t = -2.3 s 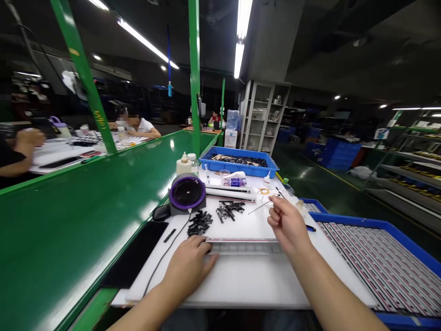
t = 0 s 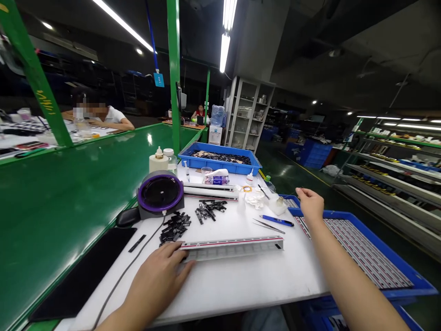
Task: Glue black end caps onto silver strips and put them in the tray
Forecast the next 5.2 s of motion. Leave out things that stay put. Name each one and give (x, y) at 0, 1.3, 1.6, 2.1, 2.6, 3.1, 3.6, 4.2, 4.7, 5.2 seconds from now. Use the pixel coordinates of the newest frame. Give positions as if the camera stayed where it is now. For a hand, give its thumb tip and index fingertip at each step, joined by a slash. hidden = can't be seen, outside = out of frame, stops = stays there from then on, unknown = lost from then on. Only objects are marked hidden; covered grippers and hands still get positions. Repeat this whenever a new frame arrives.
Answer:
silver strip with red stripe and windows: (227, 248) (234, 246) (232, 245) (232, 244) (230, 246) (229, 246) (221, 208) (222, 250) (202, 258) (202, 258)
left hand: (191, 260)/(187, 256) (194, 260)/(188, 256) (195, 255)/(188, 256) (198, 254)/(186, 257) (198, 253)/(185, 257) (197, 256)/(187, 256) (244, 240)/(228, 215) (217, 260)/(224, 247) (226, 206)/(224, 208) (240, 203)/(236, 208)
right hand: (298, 188)/(299, 191) (283, 230)/(276, 235) (283, 231)/(275, 233) (285, 231)/(275, 231) (270, 252)/(267, 232) (263, 252)/(260, 236) (245, 260)/(240, 245) (262, 200)/(259, 194) (266, 197)/(262, 194) (260, 201)/(255, 200)

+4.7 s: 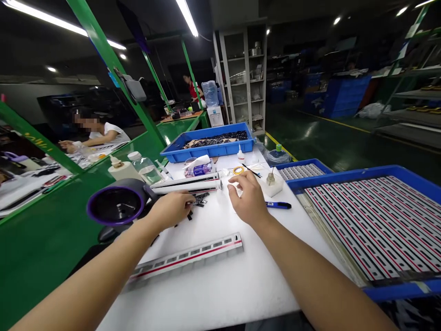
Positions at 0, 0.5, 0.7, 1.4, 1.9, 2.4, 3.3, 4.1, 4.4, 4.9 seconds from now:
silver strip with red stripe and windows: (186, 257) (186, 257) (186, 257) (186, 257) (186, 257) (186, 257) (186, 257) (177, 264) (139, 283) (140, 284)
small black end cap: hidden (199, 201) (217, 199) (214, 209) (205, 203) (209, 201) (219, 204) (222, 201) (202, 238) (203, 238)
small black end cap: hidden hidden hidden hidden (224, 212) (224, 229) stops
left hand: (192, 206)/(196, 207) (198, 203)/(197, 209) (213, 202)/(215, 210) (213, 213)/(219, 216) (203, 207)/(210, 206) (198, 199)/(201, 203) (175, 213)/(180, 213) (209, 266)/(209, 241) (176, 258)/(174, 252) (179, 259)/(176, 251)
right hand: (232, 187)/(227, 184) (220, 196)/(216, 196) (222, 192)/(221, 195) (218, 207)/(218, 210) (218, 207)/(221, 211) (213, 204)/(215, 200) (222, 203)/(221, 206) (226, 199)/(227, 202) (209, 236)/(206, 242) (212, 245)/(209, 246)

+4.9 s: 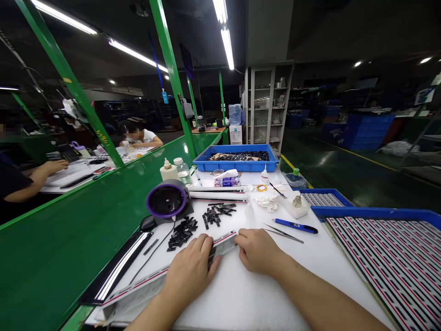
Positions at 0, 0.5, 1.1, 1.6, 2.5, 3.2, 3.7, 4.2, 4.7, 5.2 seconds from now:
silver strip with red stripe and windows: (172, 273) (174, 270) (172, 264) (175, 258) stops
small white glue bottle: (249, 210) (249, 210) (249, 210) (263, 198) (254, 218) stops
left hand: (216, 255)/(212, 248) (216, 257)/(227, 249) (225, 242)/(235, 243) (227, 238)/(236, 236) (229, 243)/(237, 242) stops
right hand: (244, 249)/(241, 250) (244, 247)/(239, 249) (248, 212)/(250, 201) (264, 193)/(259, 186) (243, 214)/(251, 230) (243, 214)/(254, 230) stops

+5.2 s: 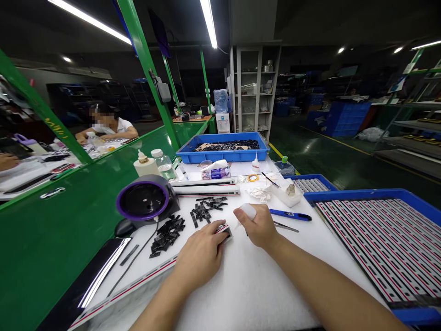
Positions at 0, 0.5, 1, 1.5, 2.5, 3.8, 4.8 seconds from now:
small white glue bottle: (247, 212) (259, 197) (249, 193) (243, 204) stops
thin applicator stick: hidden hidden hidden hidden (307, 175) (233, 221) (291, 181)
right hand: (235, 210)/(251, 224) (261, 184)/(252, 197) (245, 197)/(245, 188) (242, 211)/(239, 198) (313, 165)/(313, 168) (235, 208)/(237, 211) (289, 179)/(290, 175)

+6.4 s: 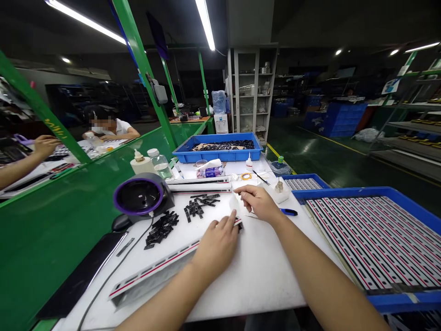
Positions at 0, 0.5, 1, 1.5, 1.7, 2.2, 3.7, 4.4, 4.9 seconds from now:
silver strip with red stripe and windows: (181, 258) (192, 252) (184, 262) (181, 260) (176, 264) (170, 268) (186, 256) (185, 259) (188, 258)
small white glue bottle: (234, 202) (234, 202) (234, 202) (234, 202) (234, 202) (234, 202) (234, 202) (155, 214) (155, 246)
small black end cap: (238, 193) (233, 203) (169, 308) (182, 302) hidden hidden hidden hidden hidden
left hand: (231, 238)/(235, 232) (142, 311)/(163, 284) (133, 311)/(124, 276) (130, 302)/(128, 272) (129, 304)/(117, 271) (126, 308)/(117, 276) (117, 305)/(134, 292) (140, 285)/(138, 285) (141, 285)/(138, 284)
right hand: (241, 194)/(233, 193) (238, 206)/(230, 201) (184, 302)/(164, 311) (188, 302)/(185, 309) (194, 292)/(192, 306) (200, 286)/(196, 297) (237, 205)/(243, 191) (136, 214)/(143, 198) (128, 247)/(131, 256)

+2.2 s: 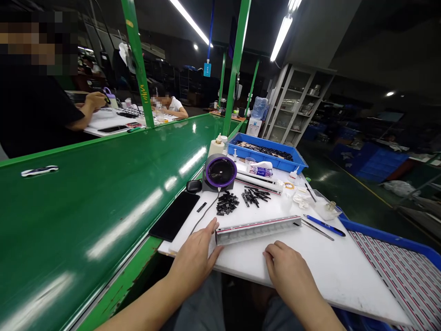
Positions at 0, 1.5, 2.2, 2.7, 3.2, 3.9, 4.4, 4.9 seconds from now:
small white glue bottle: (287, 200) (287, 200) (264, 186) (260, 209) (242, 218) stops
left hand: (221, 245)/(219, 220) (211, 241)/(217, 238) (227, 234)/(219, 234) stops
right hand: (271, 253)/(267, 260) (296, 204)/(299, 194) (266, 181)/(260, 171) (252, 201)/(247, 209) (233, 214)/(232, 222) (233, 213)/(231, 222) (232, 213)/(232, 224) (234, 212)/(234, 224)

